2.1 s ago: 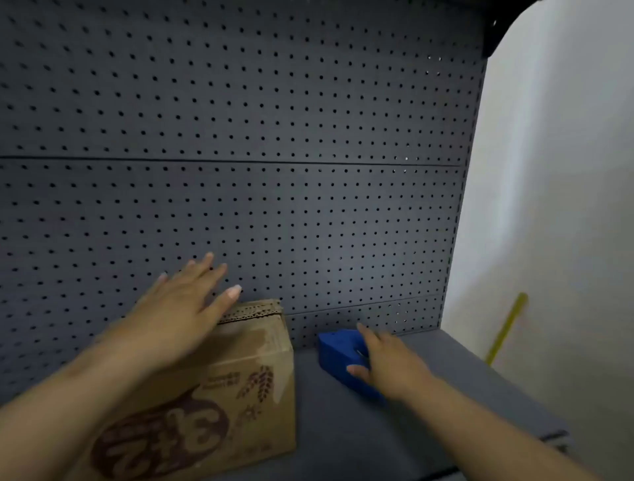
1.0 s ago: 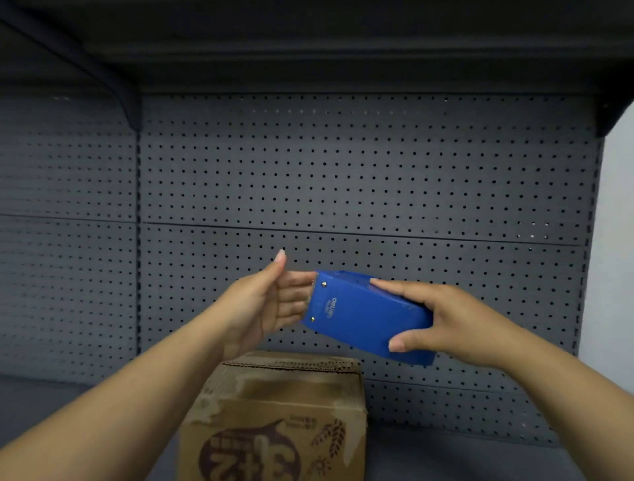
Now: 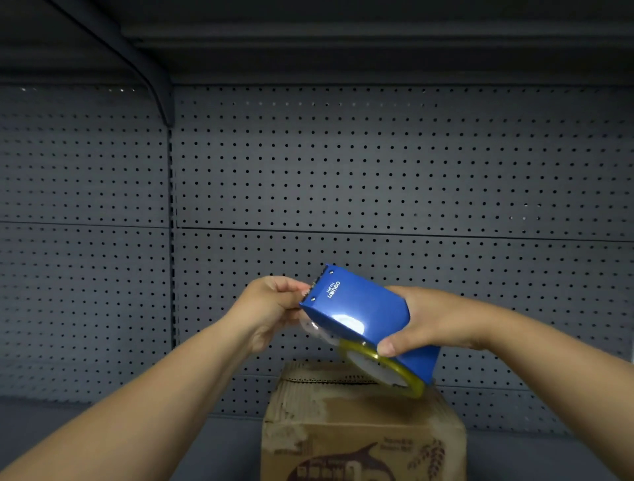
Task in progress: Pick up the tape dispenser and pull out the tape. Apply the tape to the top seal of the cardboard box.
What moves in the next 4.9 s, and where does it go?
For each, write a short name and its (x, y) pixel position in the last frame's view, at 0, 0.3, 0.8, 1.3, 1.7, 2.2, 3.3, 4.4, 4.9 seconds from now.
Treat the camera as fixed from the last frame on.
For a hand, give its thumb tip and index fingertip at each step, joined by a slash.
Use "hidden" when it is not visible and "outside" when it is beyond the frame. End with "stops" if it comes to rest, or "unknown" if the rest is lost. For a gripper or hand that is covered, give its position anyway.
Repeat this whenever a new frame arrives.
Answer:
blue tape dispenser with tape roll: (369, 323) (376, 315) (411, 339) (389, 357) (380, 386) (389, 355) (372, 362) (384, 371) (390, 363)
left hand: (308, 296)/(316, 295) (287, 280)/(290, 280) (283, 304)/(286, 305) (279, 302)/(283, 305) (275, 331)/(277, 333) (279, 335)/(281, 334) (274, 374)/(280, 396) (305, 374)/(292, 360) (305, 375)/(293, 359)
right hand: (381, 359)/(358, 320) (377, 349)/(368, 309) (419, 379)/(387, 324) (407, 400)/(368, 316) (394, 432)/(359, 343) (405, 388)/(365, 322) (384, 387)/(363, 367) (398, 402)/(365, 371) (403, 389)/(365, 335)

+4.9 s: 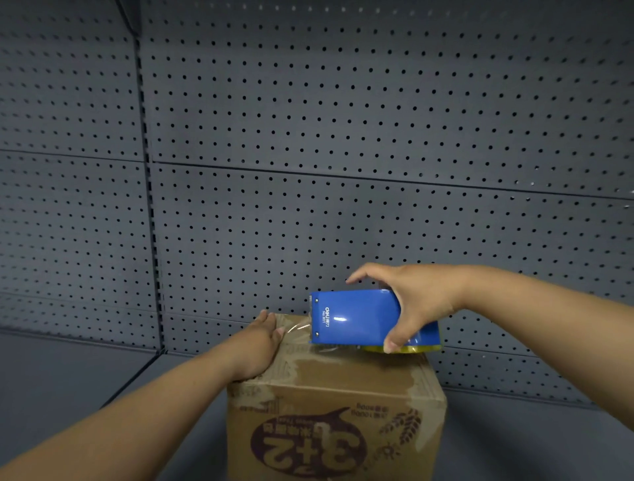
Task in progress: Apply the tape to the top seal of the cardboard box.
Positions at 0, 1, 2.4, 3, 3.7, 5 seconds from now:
blue tape dispenser with tape roll: (371, 319) (356, 310) (385, 310) (456, 321) (519, 359) (536, 379)
left hand: (284, 326)/(274, 308) (283, 325)/(274, 309) (290, 326)/(283, 311) (293, 326)/(284, 312) (295, 326)/(288, 311) (410, 357)/(416, 338)
right hand: (382, 346)/(348, 288) (370, 340)/(331, 263) (400, 331)/(346, 282) (482, 337)/(420, 289) (547, 381)/(485, 321) (557, 384)/(477, 348)

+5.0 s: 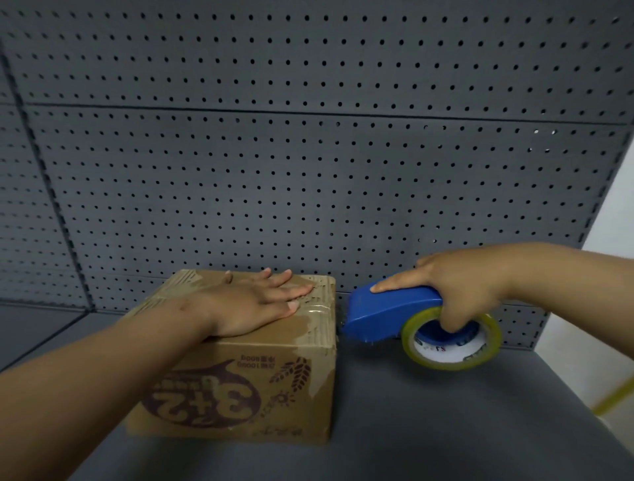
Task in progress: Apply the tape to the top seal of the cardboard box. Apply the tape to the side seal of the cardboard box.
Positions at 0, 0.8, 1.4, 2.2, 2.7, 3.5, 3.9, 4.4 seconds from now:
blue tape dispenser with tape roll: (416, 319) (420, 294) (393, 256) (300, 151) (167, 131) (48, 178) outside outside
left hand: (296, 303)/(314, 285) (297, 304)/(316, 288) (307, 305)/(353, 293) (239, 83)/(272, 127) (150, 129)/(141, 137) (96, 133)/(131, 149) (26, 167)/outside outside
right hand: (436, 323)/(364, 291) (440, 290)/(361, 285) (398, 270)/(363, 217) (307, 209)/(305, 96) (195, 215)/(152, 73) (26, 244)/(46, 103) outside outside

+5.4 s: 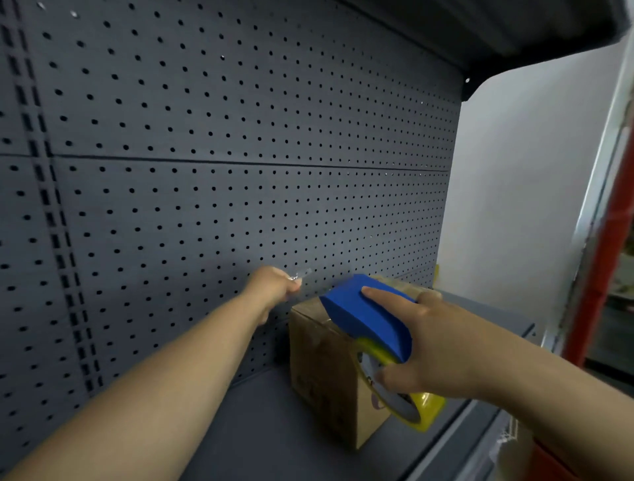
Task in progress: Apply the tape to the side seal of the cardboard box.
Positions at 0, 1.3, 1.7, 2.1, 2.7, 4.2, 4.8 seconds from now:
blue tape dispenser with tape roll: (379, 337) (360, 338) (359, 342) (360, 346) (360, 348) (431, 410) (461, 433)
left hand: (301, 281)/(298, 286) (289, 297)/(295, 308) (290, 303)/(283, 294) (293, 296)/(300, 294) (302, 300)/(307, 291) (352, 311)/(324, 302) (340, 319)/(319, 303)
right hand: (366, 375)/(354, 279) (342, 368)/(334, 287) (343, 373)/(333, 291) (336, 395)/(337, 295) (349, 393)/(337, 300) (424, 466)/(392, 352) outside/(418, 374)

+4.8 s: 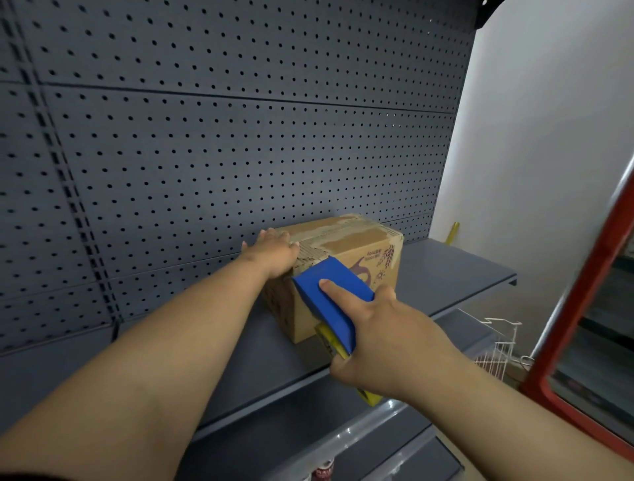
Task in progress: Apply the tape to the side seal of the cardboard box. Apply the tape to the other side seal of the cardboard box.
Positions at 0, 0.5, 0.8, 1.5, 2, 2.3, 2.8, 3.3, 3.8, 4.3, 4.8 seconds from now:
blue tape dispenser with tape roll: (339, 314) (347, 326) (350, 323) (399, 386) (379, 249) (390, 255) (397, 213) (393, 171) (417, 149) (418, 156) (434, 147)
left hand: (294, 242)/(284, 230) (295, 242)/(283, 229) (293, 243)/(282, 232) (291, 240)/(281, 232) (323, 266)/(303, 238) (315, 258)/(304, 242) (327, 255)/(307, 242) (306, 275)/(300, 269) (363, 135)/(369, 143) (375, 131)/(385, 134) (401, 112)/(404, 121)
right hand: (325, 356)/(317, 271) (336, 365)/(320, 285) (315, 331)/(306, 279) (361, 375)/(365, 353) (366, 250)/(362, 202) (379, 263)/(375, 210) (388, 220)/(388, 168) (385, 184)/(394, 133) (406, 169)/(422, 118) (408, 177)/(419, 129) (417, 167)/(434, 125)

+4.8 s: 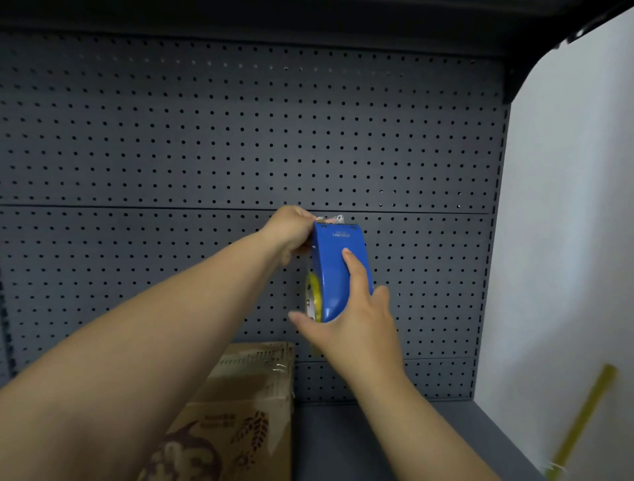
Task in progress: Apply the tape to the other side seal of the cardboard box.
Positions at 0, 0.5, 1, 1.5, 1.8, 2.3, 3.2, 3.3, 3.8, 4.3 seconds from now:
blue tape dispenser with tape roll: (338, 278) (333, 272) (327, 259) (342, 272) (343, 314) (288, 384) (286, 424) (286, 426) (279, 450) outside
left hand: (333, 220)/(329, 232) (324, 214)/(321, 226) (324, 199)/(310, 208) (314, 158)/(313, 168) (315, 201)/(310, 206) (293, 286)/(288, 294) (300, 338)/(305, 337) (298, 336)/(313, 340) (305, 350)/(283, 356) (300, 348)/(283, 358)
right hand: (291, 307)/(345, 243) (298, 291)/(359, 244) (302, 285)/(361, 232) (311, 298)/(383, 238) (315, 332)/(379, 266) (260, 384)/(315, 320) (257, 418)/(316, 359) (259, 420)/(316, 362) (250, 463)/(312, 371) outside/(311, 429)

